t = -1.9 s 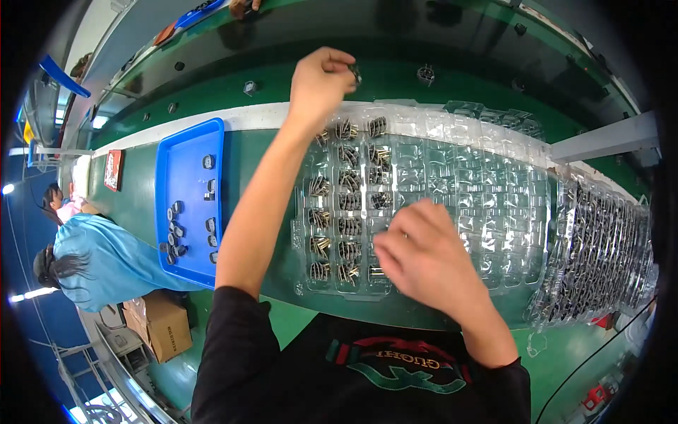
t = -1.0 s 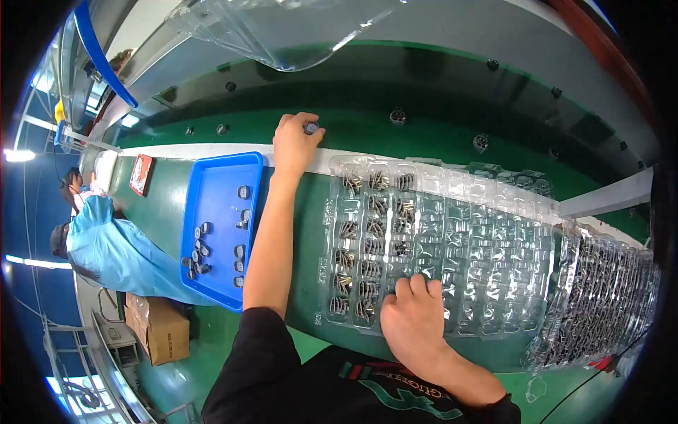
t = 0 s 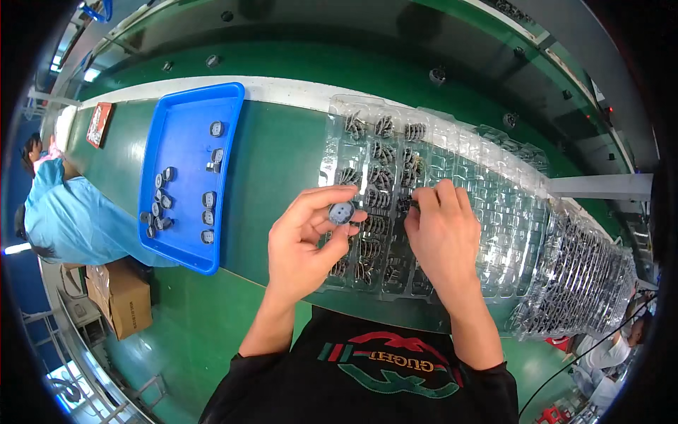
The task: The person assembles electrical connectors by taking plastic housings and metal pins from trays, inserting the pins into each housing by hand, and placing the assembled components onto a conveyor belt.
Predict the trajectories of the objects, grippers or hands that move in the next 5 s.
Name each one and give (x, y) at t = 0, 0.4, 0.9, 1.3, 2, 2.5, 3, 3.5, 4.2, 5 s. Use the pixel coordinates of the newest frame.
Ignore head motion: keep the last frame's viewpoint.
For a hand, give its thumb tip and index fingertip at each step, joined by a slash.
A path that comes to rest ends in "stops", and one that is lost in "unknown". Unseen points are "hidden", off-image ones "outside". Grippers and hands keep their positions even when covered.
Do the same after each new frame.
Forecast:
round grey plastic housing: (340, 213) (376, 203) (417, 227) (421, 230) (392, 45) (419, 58) stops
round grey plastic housing: (213, 60) (213, 60) (213, 60) (213, 60) (213, 60) (294, 63) (409, 90) (513, 223) (507, 213) (352, 60)
black insert with metal pins: (408, 205) (414, 207) (421, 228) hidden hidden hidden hidden hidden hidden hidden
black insert with metal pins: hidden hidden hidden hidden hidden hidden (442, 195) (477, 212) (462, 212) hidden
left hand: (346, 227)/(349, 192) (379, 218)/(385, 181) (400, 243)/(423, 192) (406, 247)/(433, 194) (379, 43)/(381, 32) (330, 35)/(326, 27) (375, 117)/(385, 81) (444, 240)/(452, 195) (444, 234)/(454, 197) (350, 57)/(342, 54)
right hand: (419, 212)/(421, 198) (426, 215)/(433, 207) (433, 239)/(437, 224) (431, 247)/(429, 224) (411, 201)/(421, 177) (411, 192)/(419, 179) (433, 206)/(443, 184) (474, 222)/(488, 207) (457, 215)/(472, 203) (398, 277)/(400, 276)

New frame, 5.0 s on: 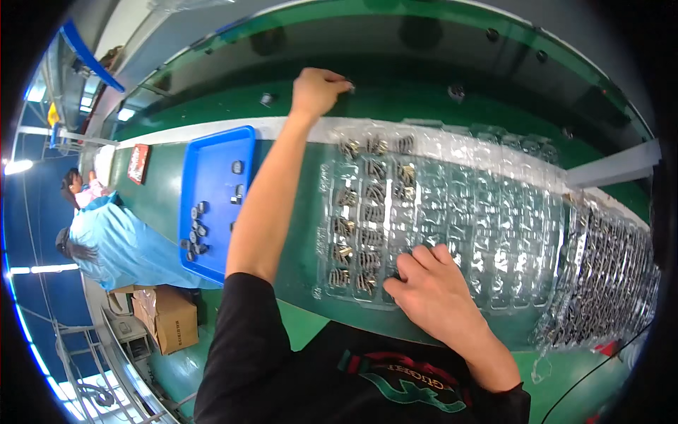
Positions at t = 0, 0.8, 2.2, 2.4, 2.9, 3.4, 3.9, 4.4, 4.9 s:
round grey plastic housing: (350, 88) (480, 105) stops
round grey plastic housing: (267, 100) (344, 158) (438, 254) (441, 246) (443, 247) (437, 250) (343, 70) (392, 78) (392, 78)
black insert with metal pins: hidden hidden hidden hidden hidden hidden hidden (428, 209) (439, 219)
left hand: (351, 84)/(345, 81) (348, 168)/(350, 134) (427, 268)/(443, 224) (428, 263)/(445, 219) (430, 261)/(449, 220) (426, 266)/(444, 221) (336, 72)/(340, 57) (286, 78)/(282, 75) (245, 163)/(237, 152)
right hand: (404, 291)/(405, 290) (408, 282)/(409, 280) (448, 253)/(463, 235) (454, 256)/(468, 245) (463, 248)/(463, 235) (454, 250)/(447, 234) (422, 196)/(426, 185) (425, 218)/(434, 211) (445, 216)/(451, 204)

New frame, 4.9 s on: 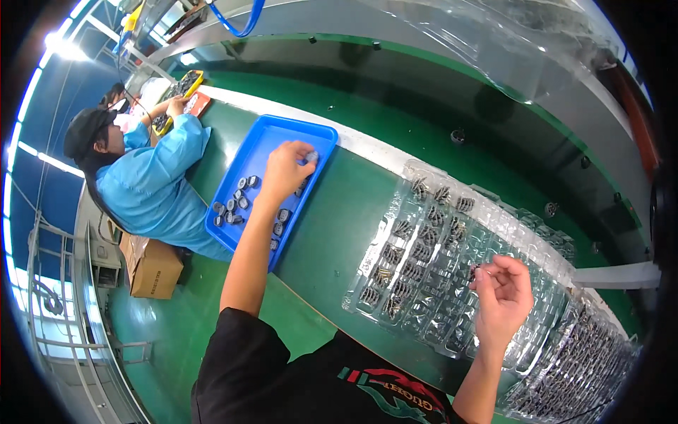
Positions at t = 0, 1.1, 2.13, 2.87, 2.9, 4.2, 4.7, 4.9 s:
round grey plastic housing: (311, 158) (479, 288) (431, 125) (437, 133) stops
round grey plastic housing: (308, 181) (308, 181) (308, 181) (307, 182) (306, 181) (468, 269) (476, 296) (472, 298)
black insert with metal pins: (475, 273) (478, 291) hidden hidden hidden hidden hidden hidden
black insert with metal pins: hidden hidden hidden (457, 262) (457, 262) (471, 293) (487, 299) (483, 299)
left hand: (316, 160)/(312, 146) (455, 306)/(459, 277) (420, 121)/(420, 111) (302, 183)/(300, 173) (305, 186)/(305, 176) (457, 289)/(476, 245) (463, 320)/(486, 272) (461, 323)/(486, 277)
right hand: (480, 272)/(488, 265) (479, 295)/(493, 281) (461, 248)/(470, 246) (460, 258)/(466, 256) (461, 259)/(466, 255) (479, 292)/(496, 278) (485, 300)/(500, 291) (481, 299)/(496, 291)

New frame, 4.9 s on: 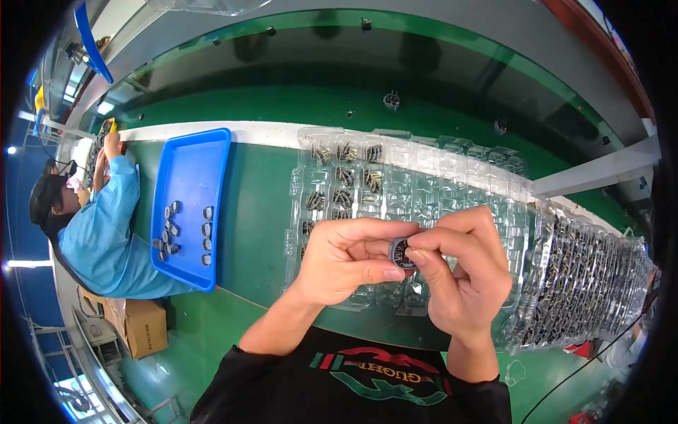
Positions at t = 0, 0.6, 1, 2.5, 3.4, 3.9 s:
round grey plastic housing: (399, 252) (291, 101) (315, 96) (404, 121) stops
round grey plastic housing: hidden hidden hidden (266, 88) (404, 249) (328, 109)
black insert with metal pins: hidden hidden hidden (373, 227) (409, 249) hidden
left hand: (394, 285)/(405, 225) (295, 98)/(295, 90) (317, 93)/(314, 89) (264, 94)/(269, 78) (403, 267)/(413, 230) (319, 109)/(322, 94)
right hand: (405, 253)/(416, 239) (392, 212)/(390, 193) (381, 198)/(386, 187) (375, 234)/(377, 221) (411, 247)/(416, 237) (396, 216)/(389, 203)

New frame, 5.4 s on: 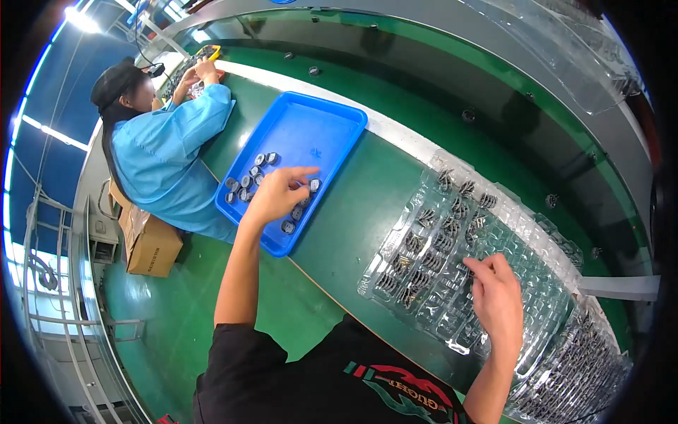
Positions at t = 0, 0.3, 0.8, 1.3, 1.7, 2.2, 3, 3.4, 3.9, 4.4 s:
round grey plastic housing: (315, 185) (306, 170) (455, 255) (480, 277) (486, 280) (493, 274) (452, 105) (499, 121) stops
round grey plastic housing: (315, 71) (315, 71) (315, 71) (315, 71) (315, 71) (315, 71) (315, 71) (315, 71) (389, 94) (498, 185)
black insert with metal pins: hidden (471, 275) (462, 283) (484, 283) (489, 281) hidden hidden hidden hidden hidden
left hand: (314, 193)/(314, 179) (306, 179)/(310, 158) (439, 273)/(465, 235) (460, 290)/(482, 259) (466, 288)/(488, 261) (470, 280)/(490, 253) (430, 97)/(429, 91) (426, 87)/(418, 84) (379, 101)/(376, 88) (446, 177)/(447, 169)
right hand: (479, 279)/(474, 269) (474, 280)/(476, 273) (463, 297)/(468, 275) (489, 287)/(498, 275) (494, 282)/(504, 272) (490, 281)/(499, 266) (499, 342)/(511, 333) (484, 293)/(492, 281) (467, 255)/(471, 252) (482, 265)/(488, 254)

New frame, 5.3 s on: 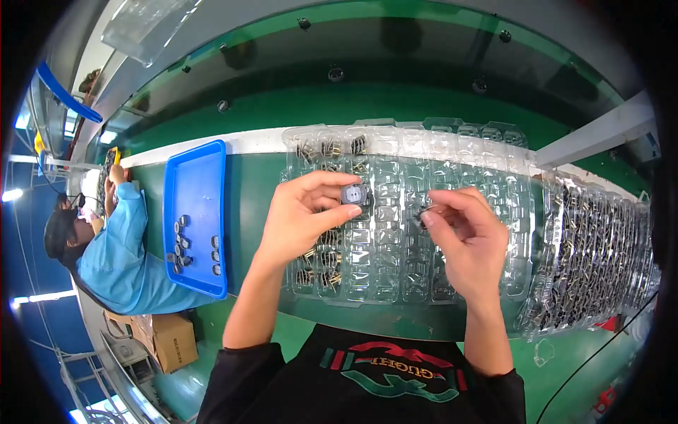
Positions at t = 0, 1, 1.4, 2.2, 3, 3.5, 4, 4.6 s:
round grey plastic housing: (354, 195) (354, 184) (373, 213) (385, 231) (242, 102) (266, 99) (287, 97) (287, 97)
round grey plastic housing: (224, 106) (224, 106) (224, 106) (224, 106) (224, 106) (211, 97) (200, 97) (371, 223)
black insert with metal pins: (426, 211) (380, 215) (395, 218) (389, 230) hidden hidden hidden hidden
black insert with metal pins: hidden hidden hidden hidden hidden hidden (398, 184) (380, 219)
left hand: (356, 210)/(354, 176) (360, 201)/(355, 172) (366, 224)/(369, 188) (379, 252)/(375, 216) (243, 102)/(243, 95) (300, 93)/(300, 74) (321, 122)/(322, 94) (373, 247)/(368, 204)
right hand: (429, 217)/(428, 197) (389, 209)/(385, 201) (403, 216)/(405, 201) (399, 228)/(398, 215) (376, 192)/(374, 182) (376, 172)/(377, 167) (396, 191)/(386, 168) (390, 218)/(391, 205)

